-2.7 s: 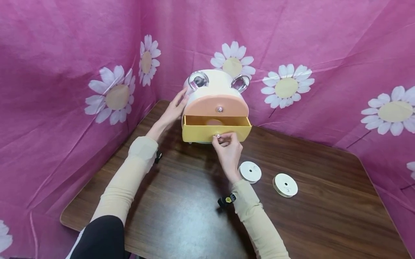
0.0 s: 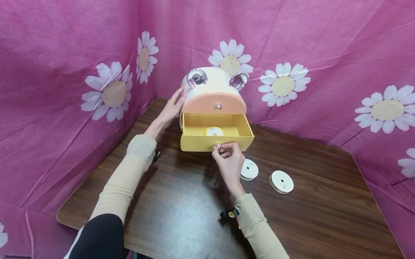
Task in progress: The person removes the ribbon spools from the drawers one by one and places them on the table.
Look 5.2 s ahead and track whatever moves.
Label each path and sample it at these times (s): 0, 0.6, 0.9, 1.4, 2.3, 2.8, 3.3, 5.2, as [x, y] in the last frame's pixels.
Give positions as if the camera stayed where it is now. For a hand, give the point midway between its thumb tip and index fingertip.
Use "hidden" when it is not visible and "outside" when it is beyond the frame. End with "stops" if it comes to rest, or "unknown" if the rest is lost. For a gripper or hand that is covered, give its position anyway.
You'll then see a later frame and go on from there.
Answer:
right hand: [223, 148] [223, 149] [223, 149] [234, 140] [231, 126] [226, 130] [219, 133] unknown

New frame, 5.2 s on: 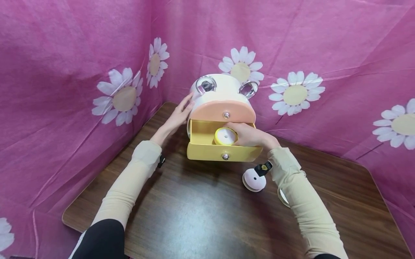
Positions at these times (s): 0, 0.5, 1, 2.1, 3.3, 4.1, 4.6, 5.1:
yellow ribbon spool: hidden [234, 135] [242, 132] [272, 145] [259, 205] [250, 214] stops

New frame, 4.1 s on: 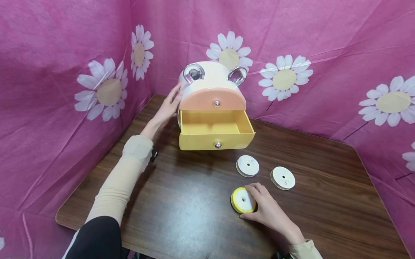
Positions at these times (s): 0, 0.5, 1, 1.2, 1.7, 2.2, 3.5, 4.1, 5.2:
yellow drawer: [216, 135] [216, 135] [216, 135] [216, 135] [216, 135] [216, 135] [215, 135] [214, 130] [212, 120]
yellow ribbon spool: [243, 200] [243, 200] [241, 202] [230, 201] stops
right hand: [247, 205] [246, 205] [245, 204] [245, 200] [234, 170] [223, 151] [220, 145] [219, 138] [217, 126]

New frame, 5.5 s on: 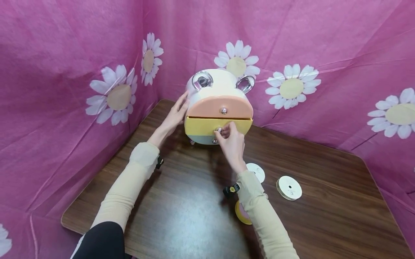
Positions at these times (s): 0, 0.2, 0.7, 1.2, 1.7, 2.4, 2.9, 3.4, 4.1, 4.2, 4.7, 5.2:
pale green drawer: [209, 140] [209, 140] [209, 140] [209, 140] [209, 140] [213, 137] [213, 137] [213, 137] [214, 141] [215, 142] [216, 148] [218, 155]
right hand: [223, 130] [223, 129] [222, 127] [222, 129] [221, 138] [217, 140] [217, 140] [218, 141] [219, 147] [219, 148] [220, 156] [222, 164]

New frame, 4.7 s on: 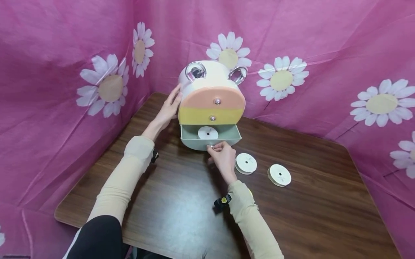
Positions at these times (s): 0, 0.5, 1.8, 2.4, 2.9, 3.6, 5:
white ribbon spool: [207, 134] [207, 134] [207, 134] [206, 138] [207, 139] [212, 136] [236, 137]
right hand: [214, 148] [216, 155] [217, 143] [212, 146] [213, 147] [214, 139] [237, 140]

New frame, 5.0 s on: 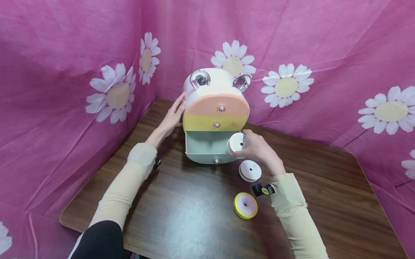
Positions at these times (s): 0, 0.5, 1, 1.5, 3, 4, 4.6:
white ribbon spool: [238, 145] [260, 161] [277, 187] [287, 209] [289, 216] stops
right hand: [241, 146] [265, 163] [281, 190] [290, 214] [291, 211] [227, 162] [222, 161]

